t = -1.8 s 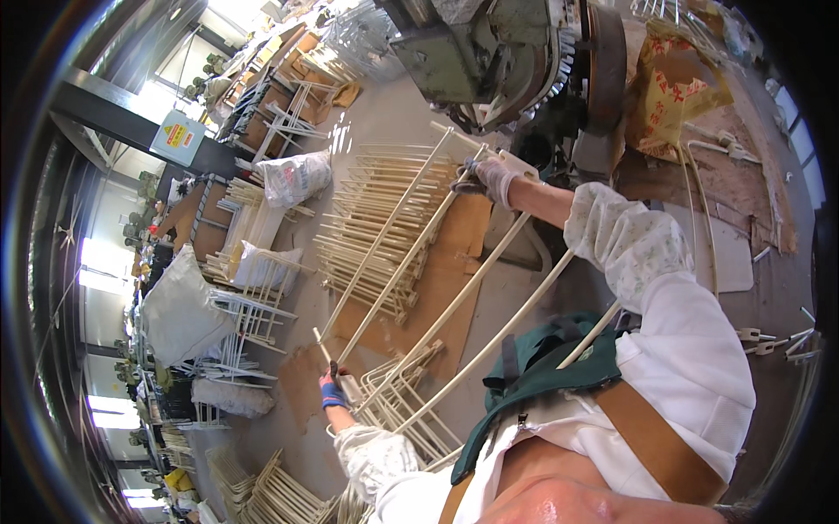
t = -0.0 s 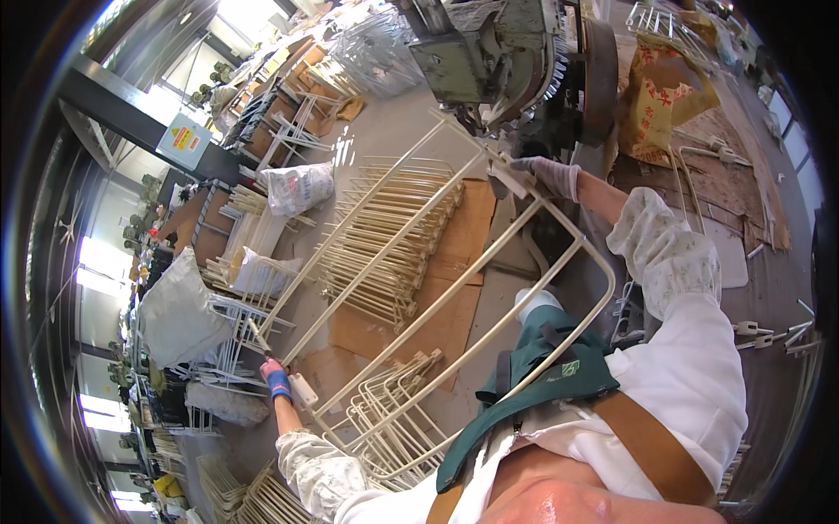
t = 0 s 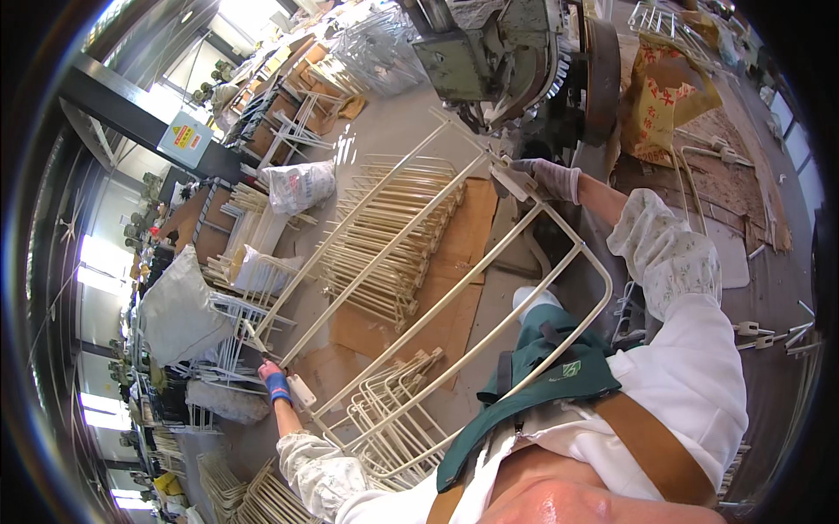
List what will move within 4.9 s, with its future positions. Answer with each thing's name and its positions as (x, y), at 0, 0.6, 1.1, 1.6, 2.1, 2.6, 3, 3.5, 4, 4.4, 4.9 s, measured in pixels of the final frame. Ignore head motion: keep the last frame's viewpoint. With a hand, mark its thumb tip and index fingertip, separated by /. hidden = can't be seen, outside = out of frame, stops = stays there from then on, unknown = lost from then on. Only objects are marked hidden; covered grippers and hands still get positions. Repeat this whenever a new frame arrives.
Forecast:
cream folding tube rack with crossbars: (430, 308) (406, 353) (433, 333) (463, 319) (466, 327) (456, 338) (462, 332) (444, 336) (446, 312) stops
left hand: (265, 357)/(274, 364) (206, 414)/(217, 415) (246, 342)/(256, 355) (275, 328)/(283, 343) (284, 362)/(298, 374) (288, 386)/(295, 396) (303, 351)/(306, 364) (289, 323)/(282, 336) (274, 306)/(269, 321) (279, 292)/(272, 307) (280, 294)/(276, 305)
right hand: (511, 162)/(504, 180) (426, 131)/(451, 165) (499, 153)/(503, 171) (516, 141)/(517, 153) (495, 151)/(497, 161) (458, 163)/(458, 172) (462, 159)/(462, 173) (482, 149)/(478, 155) (515, 182)/(521, 192) (524, 174)/(528, 191) (534, 182)/(541, 200)

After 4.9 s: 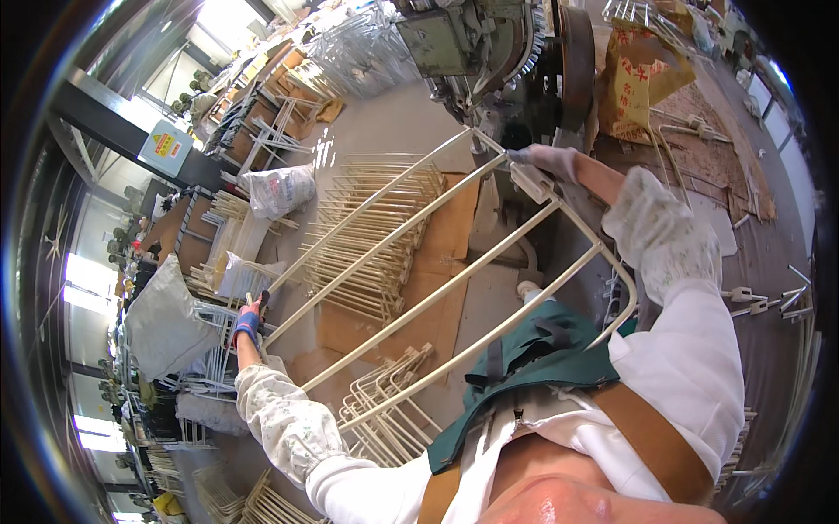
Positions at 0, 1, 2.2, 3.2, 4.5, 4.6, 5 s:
cream folding tube rack with crossbars: (435, 293) (340, 356) (305, 312) hidden hidden hidden hidden
cream U-shaped tube with plastic hinges: hidden hidden hidden hidden (809, 208) (815, 255) (633, 368)
left hand: (260, 296)/(257, 309) (243, 430)/(258, 441) (339, 329)/(342, 335) (411, 294)/(416, 298) (587, 278)/(584, 284) (619, 272)/(615, 291) (632, 253)/(631, 262)
right hand: (511, 159)/(520, 177) (436, 242)/(437, 240) (318, 316)/(319, 312) (624, 311)/(628, 307) (801, 227)/(796, 233) (809, 257)/(800, 262) (661, 374)/(651, 372)

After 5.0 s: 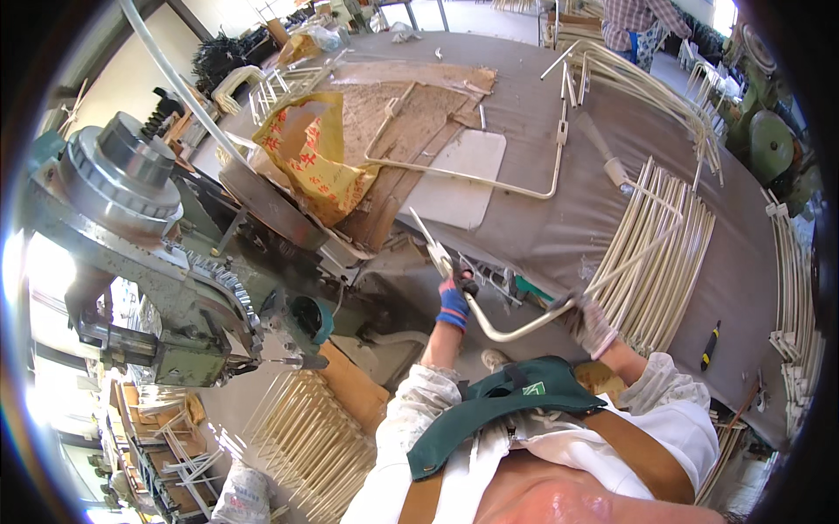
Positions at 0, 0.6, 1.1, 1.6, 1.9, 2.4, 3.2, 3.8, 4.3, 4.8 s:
cream U-shaped tube with plastic hinges: (557, 312) (548, 340) (518, 325) (509, 429) (561, 421) (536, 405) (587, 373) (522, 394) stops
straight cream tube: hidden hidden hidden hidden hidden hidden hidden (428, 337) (352, 291) (347, 257)
left hand: (455, 263)/(462, 267) (418, 296)/(416, 291) (334, 389)/(326, 339) (310, 405)/(322, 399) (286, 371)/(301, 369) (279, 363)/(296, 361) (281, 365)/(292, 374) (476, 336)/(463, 328) (301, 329)/(317, 322) (296, 304)/(307, 301)
right hand: (576, 293)/(569, 301) (625, 207)/(636, 200) (686, 144)/(688, 133) (537, 108)/(541, 95) (531, 96)/(542, 93) (491, 105)/(511, 103) (554, 275)/(548, 275) (423, 341)/(408, 344) (394, 253)/(372, 257) (371, 231)/(353, 240)

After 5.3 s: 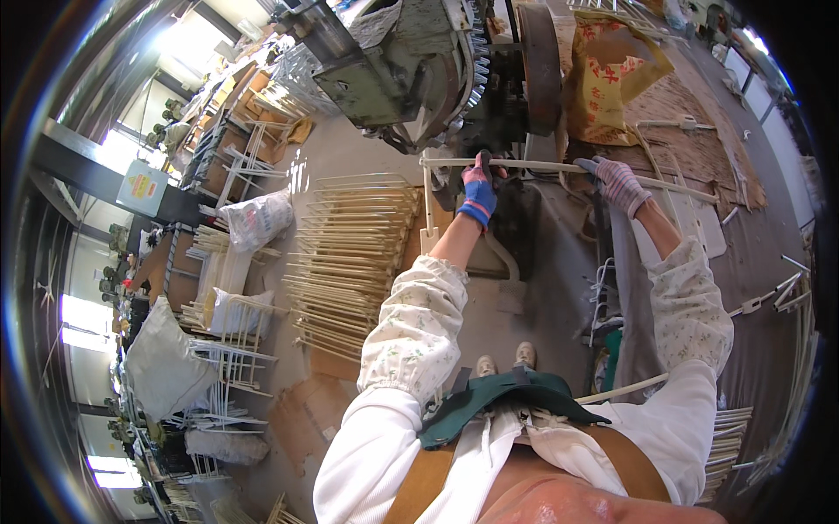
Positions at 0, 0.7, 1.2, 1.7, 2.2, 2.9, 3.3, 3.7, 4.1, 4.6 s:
cream U-shaped tube with plastic hinges: (610, 394) (587, 403) (594, 428) (418, 388) (422, 355) (421, 357) (531, 384) (430, 348) (440, 346) (436, 344)
straight cream tube: (564, 166) (585, 182) (600, 176) (632, 177) (605, 166) (600, 147) (607, 130) (590, 123) (584, 120) (579, 127)
left hand: (485, 149)/(497, 160) (484, 157)/(498, 164) (489, 153)/(503, 162) (405, 206)/(412, 207) (418, 280)/(437, 285) (411, 263)/(431, 267) (416, 221)/(434, 225) (419, 225)/(437, 228) (425, 224)/(443, 226) (432, 224)/(446, 229)
right hand: (596, 177)/(580, 161) (707, 214)/(704, 215) (728, 211)/(725, 221) (761, 226)/(765, 231) (751, 185)/(754, 188) (746, 179)/(751, 179) (750, 167)/(755, 174) (737, 152)/(741, 156) (719, 137)/(725, 145) (714, 137)/(721, 142)

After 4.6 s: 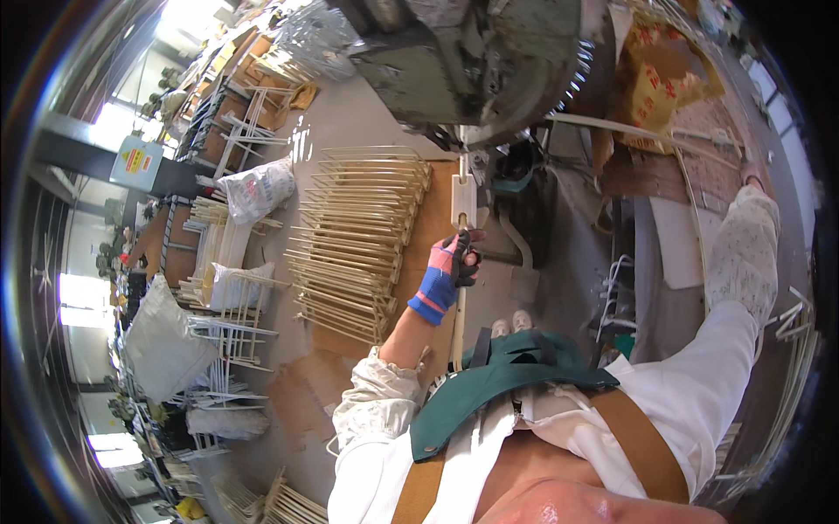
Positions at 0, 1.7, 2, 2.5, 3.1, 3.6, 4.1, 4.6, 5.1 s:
cream U-shaped tube with plastic hinges: (458, 347) (579, 379) (570, 403) (576, 382) (586, 355) (585, 370) (585, 370) (585, 370) (595, 380)
straight cream tube: (616, 126) (588, 131) (620, 148) (624, 138) (621, 133) (639, 138) (639, 138) (639, 138) (611, 129)
straight cream tube: hidden hidden hidden hidden (682, 425) (690, 352) (621, 189) (608, 163) (612, 180)
left hand: (468, 232)/(482, 236) (435, 188)/(452, 209) (443, 183)/(453, 200) (436, 178)/(449, 194) (440, 182)/(441, 187) (609, 331)/(618, 308) (507, 155)/(513, 165) (496, 148)/(516, 155) (498, 156)/(519, 166)
right hand: (744, 157)/(750, 163) (694, 231)/(701, 230) (632, 442)/(634, 429) (624, 460)/(649, 429) (649, 429)/(658, 411) (666, 340)/(671, 334) (643, 203)/(637, 192) (639, 168)/(631, 156) (728, 199)/(716, 205)

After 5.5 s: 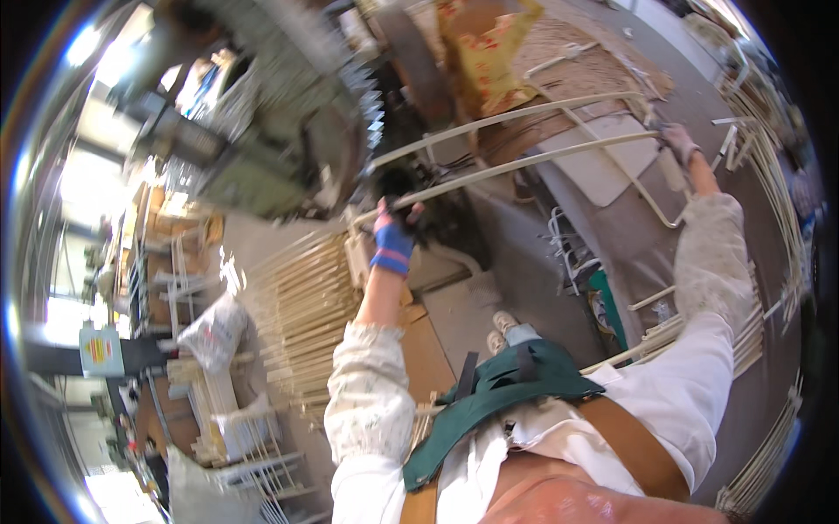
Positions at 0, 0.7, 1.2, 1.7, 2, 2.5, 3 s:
cream U-shaped tube with plastic hinges: (603, 364) (432, 386) (446, 390) (479, 372) (453, 368) (402, 387) (400, 399)
straight cream tube: (505, 117) (457, 121) (456, 110) (536, 110) (550, 127) (558, 247) (529, 282)
straight cream tube: (524, 161) (504, 140) (507, 138) (568, 150) (582, 175) (563, 286) (544, 310)
left hand: (375, 201)/(399, 201) (383, 349)/(398, 348) (384, 348)/(401, 349) (376, 297)/(381, 302) (353, 275)/(357, 275) (334, 264)/(337, 263) (332, 253)/(336, 248)
right hand: (649, 125)/(650, 135) (646, 67)/(655, 83) (656, 74)/(662, 88) (724, 170)/(721, 182) (736, 238)/(729, 250) (683, 433)/(675, 432) (645, 474)/(635, 471)

